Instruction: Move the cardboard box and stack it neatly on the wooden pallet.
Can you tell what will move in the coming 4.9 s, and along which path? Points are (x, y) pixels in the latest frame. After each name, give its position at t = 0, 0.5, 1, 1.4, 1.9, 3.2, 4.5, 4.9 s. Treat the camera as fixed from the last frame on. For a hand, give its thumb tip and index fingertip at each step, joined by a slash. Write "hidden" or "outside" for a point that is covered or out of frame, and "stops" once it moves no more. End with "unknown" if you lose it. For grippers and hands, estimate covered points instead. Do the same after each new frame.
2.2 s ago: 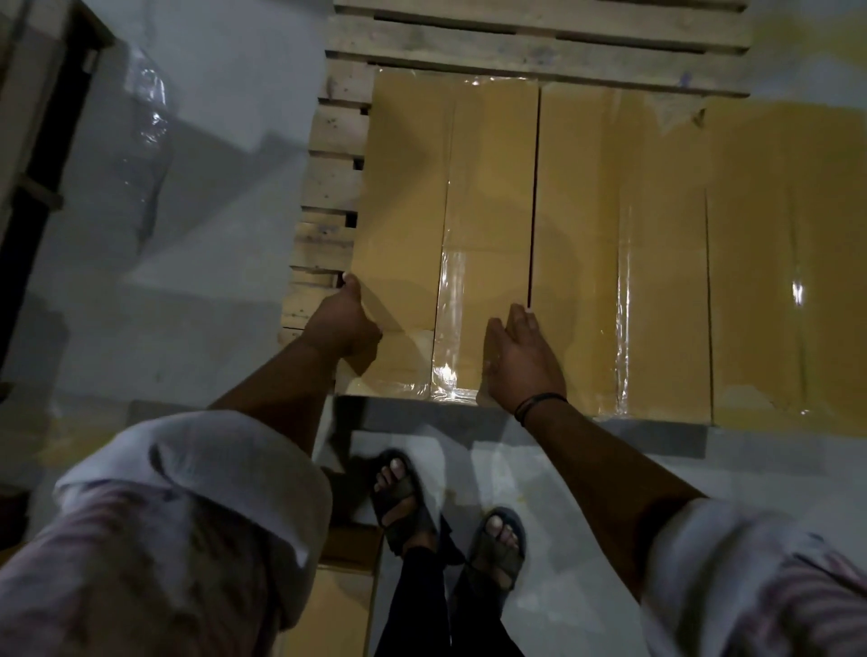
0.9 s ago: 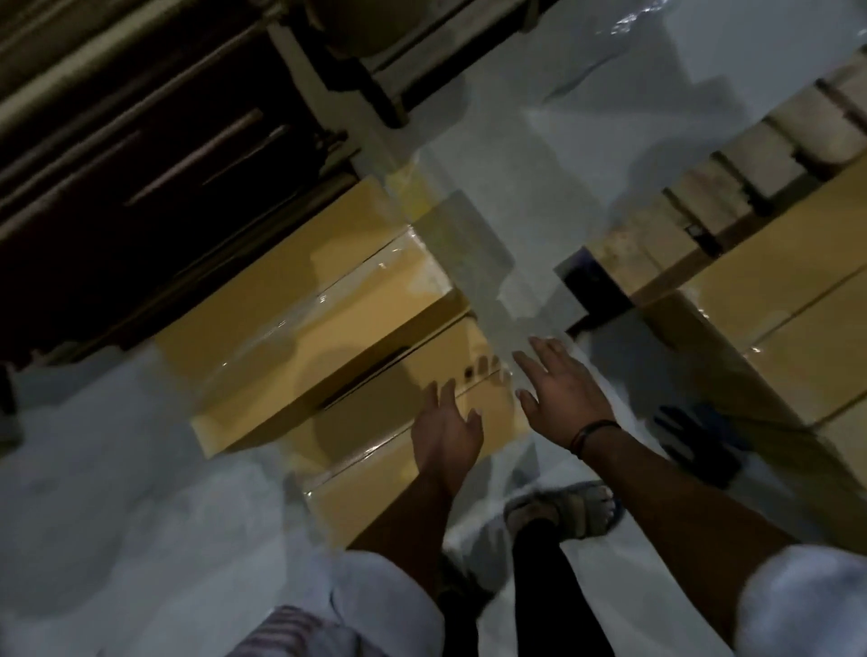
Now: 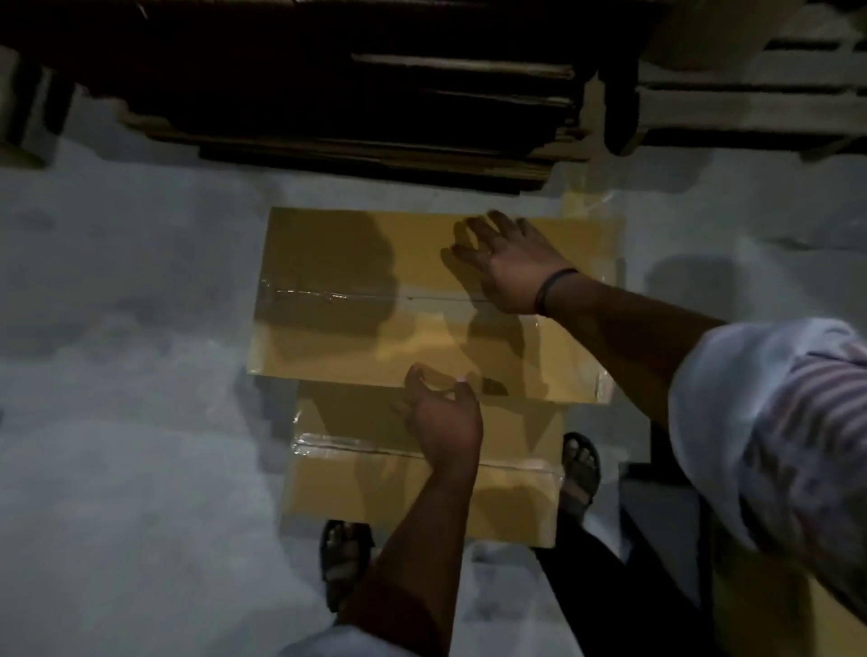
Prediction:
taped brown cardboard box: (433, 303) (423, 313) (548, 339) (653, 375) (833, 410) outside outside outside
left hand: (462, 378)/(420, 367) (471, 356)/(419, 358) (609, 406)/(535, 355) (786, 424)/(706, 333) outside outside outside outside
right hand: (485, 280)/(460, 241) (470, 294)/(448, 235) (635, 382)/(668, 303) (793, 456)/(866, 411) outside outside outside outside

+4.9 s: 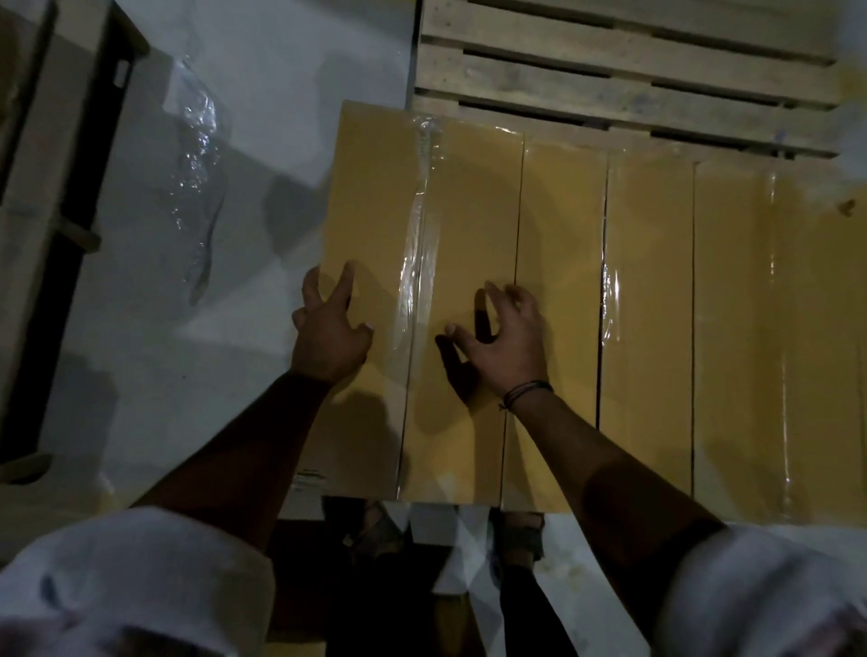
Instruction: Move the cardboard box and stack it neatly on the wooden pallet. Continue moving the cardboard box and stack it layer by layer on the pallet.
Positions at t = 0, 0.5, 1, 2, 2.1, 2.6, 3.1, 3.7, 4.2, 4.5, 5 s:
taped brown cardboard box: (413, 309) (417, 305) (442, 308) (427, 298) stops
left hand: (370, 327)/(348, 261) (371, 342)/(349, 267) (393, 352)/(373, 277) (539, 529)/(547, 452) (527, 515)/(545, 453) outside/(755, 575) outside outside unknown
right hand: (441, 329)/(475, 287) (429, 356)/(451, 307) (458, 356)/(499, 301) (574, 515)/(578, 450) (583, 529)/(582, 462) outside outside unknown

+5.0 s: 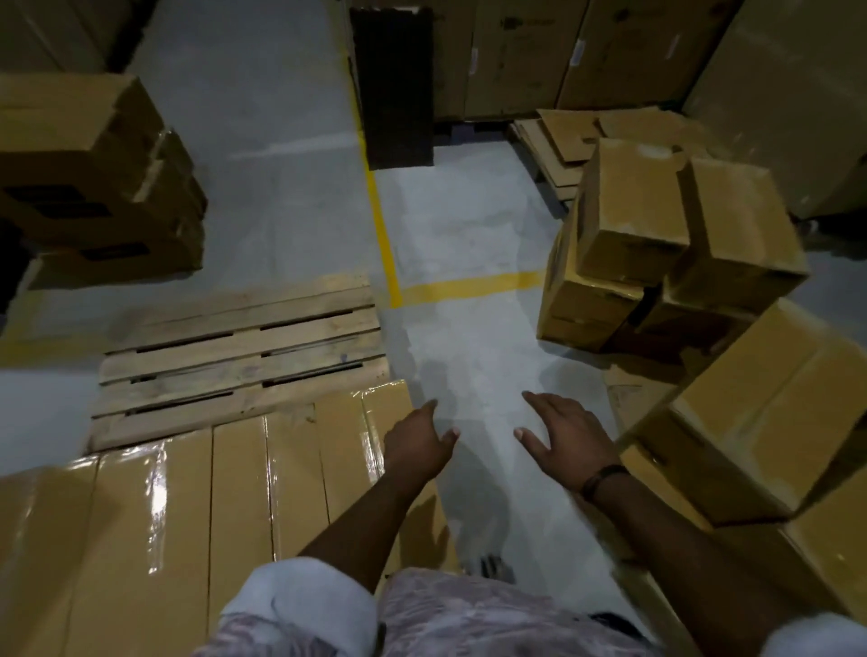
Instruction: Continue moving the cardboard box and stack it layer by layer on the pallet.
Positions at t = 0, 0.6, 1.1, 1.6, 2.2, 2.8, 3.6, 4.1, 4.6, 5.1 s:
taped brown cardboard box: (57, 152) (57, 152) (57, 152) (57, 152) (57, 152) (57, 152) (57, 152) (40, 156) (51, 175) (73, 174)
left hand: (458, 422)/(433, 395) (408, 368)/(374, 370) (407, 270)/(375, 280) (336, 162)/(310, 166) (270, 128)/(247, 137) (206, 82)/(187, 97) (62, 78)/(46, 92) (37, 105)/(21, 120) (33, 122)/(7, 134) (24, 88)/(20, 122)
right hand: (516, 422)/(524, 385) (448, 329)/(436, 309) (433, 227)/(419, 215) (348, 133)/(337, 125) (278, 96)/(267, 94) (209, 60)/(197, 61) (79, 52)/(73, 56) (30, 84)/(24, 88) (36, 109)/(22, 110) (36, 95)/(23, 113)

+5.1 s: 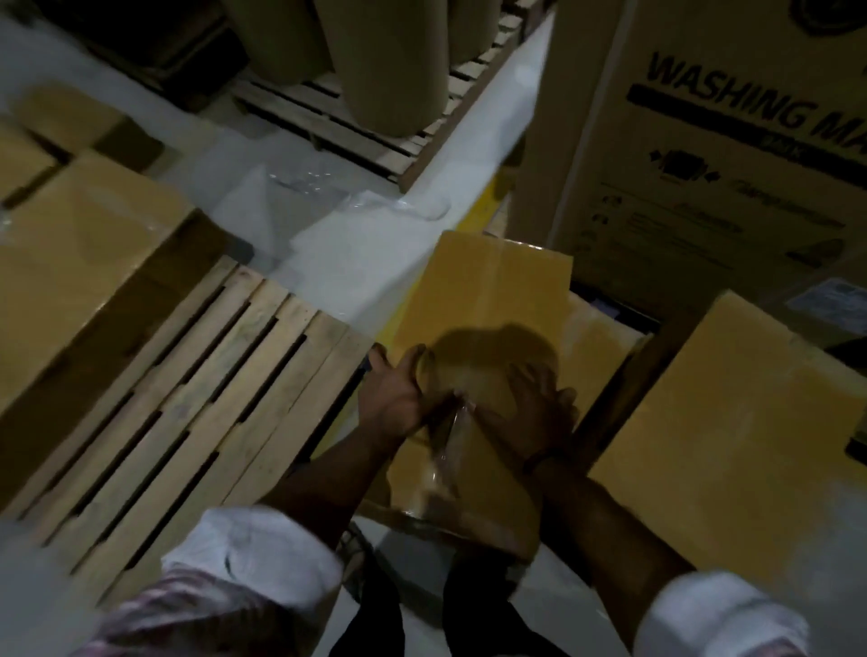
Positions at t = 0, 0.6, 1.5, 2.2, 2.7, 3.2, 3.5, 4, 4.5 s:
taped brown cardboard box: (467, 386) (185, 501) outside (27, 555) (10, 560) (1, 569) outside outside outside
left hand: (461, 389)/(421, 351) (73, 571)/(23, 560) outside (6, 611)/outside outside outside/(7, 645) outside/(10, 635) outside/(3, 643) outside/(3, 643)
right hand: (472, 403)/(508, 369) (101, 559)/(149, 477) outside (14, 581)/(18, 539) (62, 614)/(41, 570) (98, 600)/(68, 586) (95, 594)/(69, 578) (89, 601)/(68, 585) (85, 601)/(76, 582)

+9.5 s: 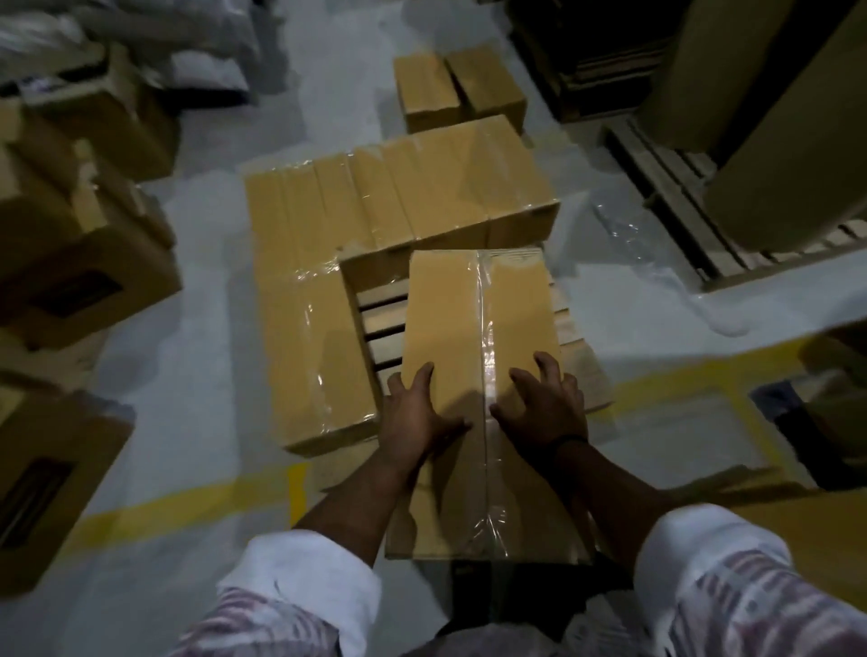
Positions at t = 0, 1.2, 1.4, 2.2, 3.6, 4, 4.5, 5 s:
taped brown cardboard box: (485, 400) (406, 341) (409, 340) (410, 338) (404, 328) (404, 327) (403, 327) (404, 340)
left hand: (470, 422)/(423, 361) (390, 353)/(373, 331) (398, 364)/(381, 342) (397, 428)/(390, 380) (384, 415)/(374, 379) (380, 413)/(374, 379) (397, 415)/(382, 384) (471, 456)/(461, 433)
right hand: (490, 406)/(509, 372) (420, 342)/(418, 317) (431, 351)/(427, 329) (448, 405)/(442, 379) (445, 398)/(443, 363) (442, 390)/(444, 360) (446, 387)/(444, 355) (482, 422)/(489, 395)

